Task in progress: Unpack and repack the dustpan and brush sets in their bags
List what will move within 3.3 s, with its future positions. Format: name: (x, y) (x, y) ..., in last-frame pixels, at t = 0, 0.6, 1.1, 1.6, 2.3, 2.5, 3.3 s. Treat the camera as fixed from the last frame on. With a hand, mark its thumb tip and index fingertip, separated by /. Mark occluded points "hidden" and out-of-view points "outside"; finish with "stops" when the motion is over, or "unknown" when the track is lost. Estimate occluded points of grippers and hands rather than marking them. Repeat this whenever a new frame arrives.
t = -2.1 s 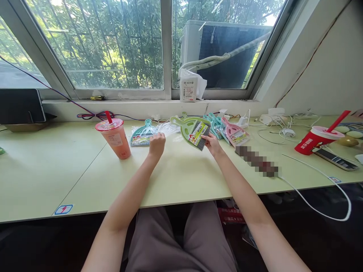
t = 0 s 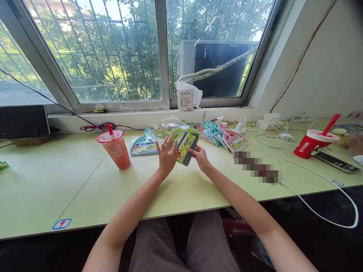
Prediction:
clear plastic bag: (173, 128) (177, 133) (184, 134) (185, 134) (182, 136) (183, 136) (187, 138)
left hand: (177, 148)/(179, 141) (176, 144)/(176, 145) (185, 150)/(182, 146) (183, 148)/(178, 144) (183, 149)/(179, 145) (186, 152)/(182, 147) (185, 149)/(183, 143)
right hand: (188, 149)/(189, 145) (190, 148)/(191, 146) (192, 146)/(194, 144) (192, 147)/(194, 145) (190, 148)/(191, 146) (190, 148)/(192, 146) (197, 143)/(199, 142)

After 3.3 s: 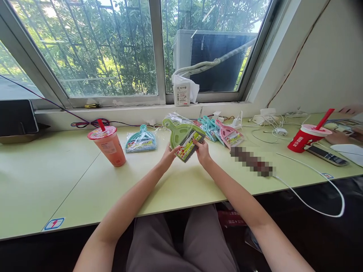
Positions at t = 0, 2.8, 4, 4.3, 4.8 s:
green dustpan and brush set with label: (186, 139) (178, 141) (189, 140) (183, 141) (185, 141)
clear plastic bag: (183, 134) (176, 137) (187, 137) (182, 139) (184, 139)
left hand: (181, 146)/(179, 139) (167, 134)/(178, 135) (191, 151)/(186, 149) (181, 147)/(175, 144) (182, 149)/(179, 148)

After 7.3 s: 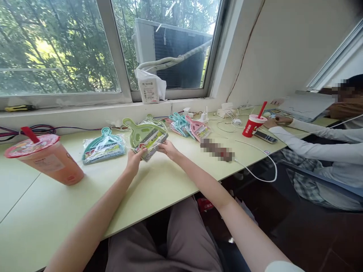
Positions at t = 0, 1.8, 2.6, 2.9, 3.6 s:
green dustpan and brush set with label: (147, 139) (151, 143) (150, 139) (148, 140) (164, 143)
clear plastic bag: (147, 139) (151, 143) (150, 140) (149, 141) (164, 143)
left hand: (148, 149)/(144, 145) (153, 158)/(141, 143) (140, 147)/(131, 143) (137, 149)/(136, 147) (112, 154)/(115, 157)

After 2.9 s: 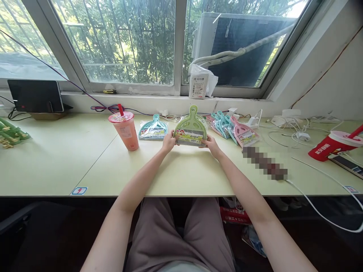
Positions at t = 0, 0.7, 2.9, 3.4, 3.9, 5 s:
green dustpan and brush set with label: (191, 131) (203, 137) (168, 137) (167, 134) (165, 126) (153, 125)
clear plastic bag: (191, 131) (203, 137) (168, 138) (167, 135) (164, 126) (153, 126)
bagged blue dustpan and brush set: (154, 130) (155, 128) hidden (149, 127) (149, 123) (142, 123)
left hand: (180, 136)/(179, 134) (159, 135)/(160, 138) unknown
right hand: (200, 139)/(200, 136) (211, 142)/(213, 141) (181, 138)/(182, 135) (178, 138)/(181, 139) (175, 131)/(175, 128) (184, 130)/(186, 125)

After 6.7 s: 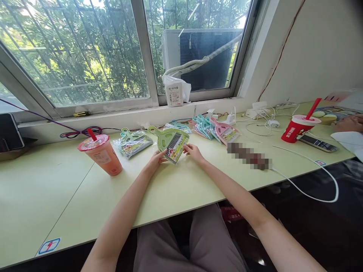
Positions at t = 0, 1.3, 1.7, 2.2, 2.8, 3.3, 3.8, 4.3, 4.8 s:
green dustpan: (172, 143) (179, 144) (181, 147) (180, 150) (198, 132) (190, 136) (171, 147) (166, 144) (170, 143)
green hand brush: (173, 142) (180, 144) (181, 147) (181, 149) (199, 131) (191, 136) (173, 148) (169, 145) (174, 145)
clear plastic bag: (171, 144) (171, 145) (165, 144) (163, 148) (165, 149) (149, 141) (144, 141) stops
colorful printed label card: (176, 148) (187, 148) (189, 149) (188, 151) (204, 136) (196, 139) (191, 145) (203, 143) (211, 146)
left hand: (167, 150)/(169, 148) (159, 144)/(163, 146) (155, 142)/(154, 139) (159, 144)/(160, 143) (152, 145)/(154, 148) (163, 148)/(168, 157) (164, 144)/(164, 148) (156, 142)/(152, 151) (164, 147)/(161, 154)
right hand: (182, 146)/(183, 148) (190, 145)/(192, 140) (190, 145)/(190, 140) (191, 147)/(189, 142) (207, 138)/(210, 135) (200, 140)/(202, 137) (191, 143)/(191, 142) (205, 141)/(207, 138) (192, 140)/(191, 137)

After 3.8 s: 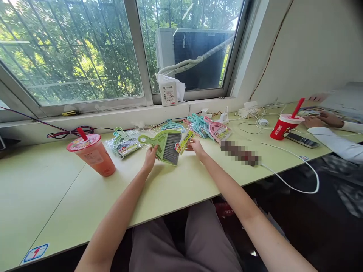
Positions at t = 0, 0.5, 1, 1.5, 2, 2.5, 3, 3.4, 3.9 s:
green dustpan: (166, 146) (159, 142) (164, 142) (173, 146) (174, 148) (173, 145) (152, 136) (149, 139) (152, 146)
green hand brush: (168, 147) (162, 143) (168, 143) (176, 151) (176, 151) (173, 153) (176, 156) (180, 150) (180, 149)
colorful printed label card: (184, 143) (197, 140) (203, 142) stops
left hand: (158, 143)/(159, 147) (150, 141)/(146, 150) (158, 146)/(155, 153) (174, 154)/(170, 145) (175, 156)/(172, 147) (172, 153)/(170, 145) (133, 139)/(138, 147) (128, 137)/(134, 146) (138, 139)/(139, 144)
right hand: (186, 141)/(186, 140) (199, 140)/(201, 136) (186, 138)/(185, 135) (172, 152)/(175, 146) (171, 153)/(176, 150) (172, 151)/(176, 149) (175, 155)/(179, 154) (180, 146)/(184, 146) (182, 144)/(185, 144)

